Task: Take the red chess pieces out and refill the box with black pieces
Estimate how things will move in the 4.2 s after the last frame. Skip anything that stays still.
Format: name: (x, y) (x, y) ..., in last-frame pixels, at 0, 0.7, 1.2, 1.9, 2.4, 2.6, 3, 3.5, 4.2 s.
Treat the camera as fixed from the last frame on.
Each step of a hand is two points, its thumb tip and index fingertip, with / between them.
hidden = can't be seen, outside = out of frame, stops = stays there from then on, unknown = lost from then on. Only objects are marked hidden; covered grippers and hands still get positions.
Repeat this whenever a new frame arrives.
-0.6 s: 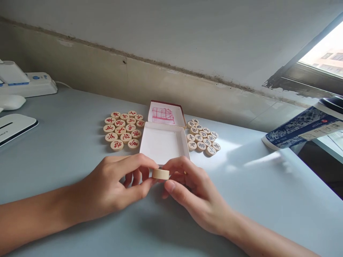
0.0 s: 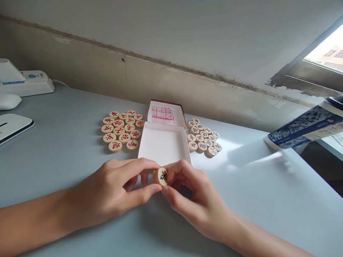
left hand: (155, 183)/(159, 173) (149, 183)/(169, 182) (148, 174)/(159, 175) (153, 177)/(163, 177) (161, 187)/(159, 189) (157, 186)/(154, 187) (150, 184)/(153, 181) (159, 176)/(146, 194) (154, 184)/(156, 184)
right hand: (161, 189)/(170, 189) (157, 183)/(165, 199) (163, 182)/(165, 176) (169, 183)/(166, 179) (169, 185)/(169, 194) (164, 191)/(162, 182) (162, 187)/(170, 187) (163, 190)/(171, 189) (163, 185)/(170, 184)

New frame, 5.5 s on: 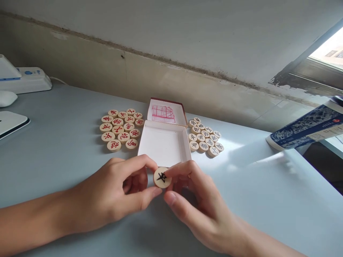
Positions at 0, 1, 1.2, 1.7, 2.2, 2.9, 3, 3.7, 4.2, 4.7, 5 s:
round wooden chess piece with black 卒 character: (162, 178) (163, 180) (160, 178) (165, 176) (161, 178) (166, 178) (164, 179) (161, 178) (177, 155) stops
left hand: (160, 188)/(156, 186) (161, 183)/(153, 192) (157, 188)/(152, 190) (156, 180)/(152, 181) (158, 189)/(155, 187) (157, 188)/(151, 197) (158, 185)/(148, 199) (156, 182)/(158, 177) (145, 175)/(159, 175) (143, 171)/(157, 174) (142, 170)/(157, 171)
right hand: (163, 191)/(165, 185) (171, 190)/(170, 188) (167, 195)/(165, 183) (170, 187)/(168, 181) (165, 192)/(165, 181) (172, 187)/(174, 186) (172, 185)/(172, 187) (170, 189)/(165, 188) (184, 162)/(177, 165) (174, 170)/(169, 163) (173, 169)/(172, 162)

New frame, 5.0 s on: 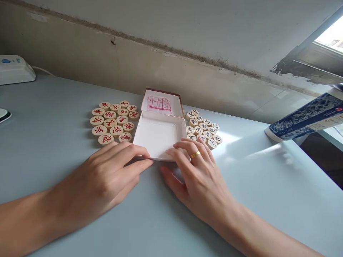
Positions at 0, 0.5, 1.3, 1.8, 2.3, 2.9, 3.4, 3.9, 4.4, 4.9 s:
round wooden chess piece with black 卒 character: hidden hidden hidden hidden (155, 186) (157, 183) (160, 181) (157, 170) (149, 172) (156, 180)
left hand: (136, 165)/(152, 166) (137, 163)/(151, 164) (138, 164)/(149, 167) (136, 179)/(153, 180) (153, 185)/(149, 187) (151, 188)/(160, 187) (146, 185)/(161, 177) (141, 175)/(150, 191) (144, 174)/(151, 174) (143, 179)/(152, 183)
right hand: (168, 164)/(168, 156) (164, 163)/(175, 135) (184, 166)/(172, 141) (185, 180)/(160, 156) (163, 211)/(146, 208) (161, 185)/(159, 187) (155, 187)/(161, 189) (159, 184)/(166, 187) (162, 185)/(153, 181) (162, 183)/(154, 185)

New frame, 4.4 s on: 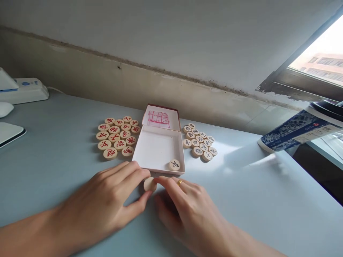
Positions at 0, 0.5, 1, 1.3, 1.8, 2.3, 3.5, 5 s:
round wooden chess piece with black 卒 character: (150, 184) (156, 192) (158, 188) (153, 195) (152, 190) (155, 192) (159, 191) (170, 149)
left hand: (145, 186)/(151, 186) (144, 191)/(152, 195) (142, 186)/(155, 187) (146, 195)/(144, 198) (147, 193)/(148, 191) (144, 193)/(149, 196) (145, 189)/(153, 187) unknown
right hand: (161, 197)/(153, 193) (162, 195)/(154, 197) (165, 192)/(154, 190) (164, 196)/(145, 185) (160, 203)/(157, 197) (164, 205)/(166, 200) (156, 201)/(167, 196) (176, 157)/(172, 157)

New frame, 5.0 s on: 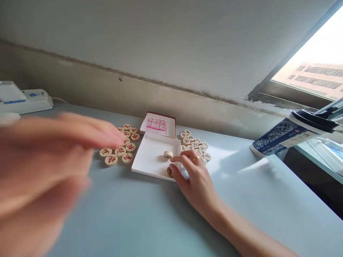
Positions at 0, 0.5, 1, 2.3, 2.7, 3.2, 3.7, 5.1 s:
round wooden chess piece with black 卒 character: (168, 155) (166, 154) (169, 153) (170, 157) (172, 161) stops
right hand: (174, 162)/(170, 162) (169, 166)/(165, 155) (171, 166)/(169, 153) (162, 177)/(165, 165) (162, 178)/(166, 161) (162, 176)/(164, 160) (174, 174)/(188, 155) (166, 200)/(161, 207)

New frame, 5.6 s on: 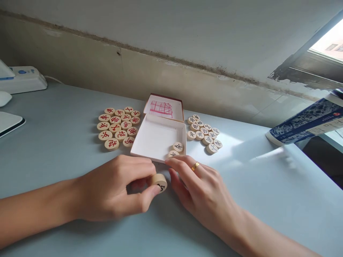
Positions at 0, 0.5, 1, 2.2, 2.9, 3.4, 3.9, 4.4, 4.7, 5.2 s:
round wooden chess piece with dense black character: (159, 183) (160, 189) (159, 189) (161, 171) (160, 173) (162, 170) (164, 169) (164, 169) (166, 171) (166, 174)
left hand: (151, 180)/(139, 196) (156, 185)/(145, 198) (154, 186)/(152, 199) (156, 179)/(151, 180) (162, 184)/(159, 177) (155, 176)/(168, 165) (160, 173)/(157, 175) (158, 178)/(156, 176) (153, 176)/(157, 177) (162, 179)/(157, 181)
right hand: (177, 170)/(167, 167) (181, 165)/(171, 166) (175, 177)/(165, 176) (168, 179)/(167, 170) (166, 184)/(163, 178) (165, 177)/(173, 175) (167, 178)/(173, 175) (167, 179)/(169, 172) (163, 180)/(171, 175) (170, 184)/(177, 181)

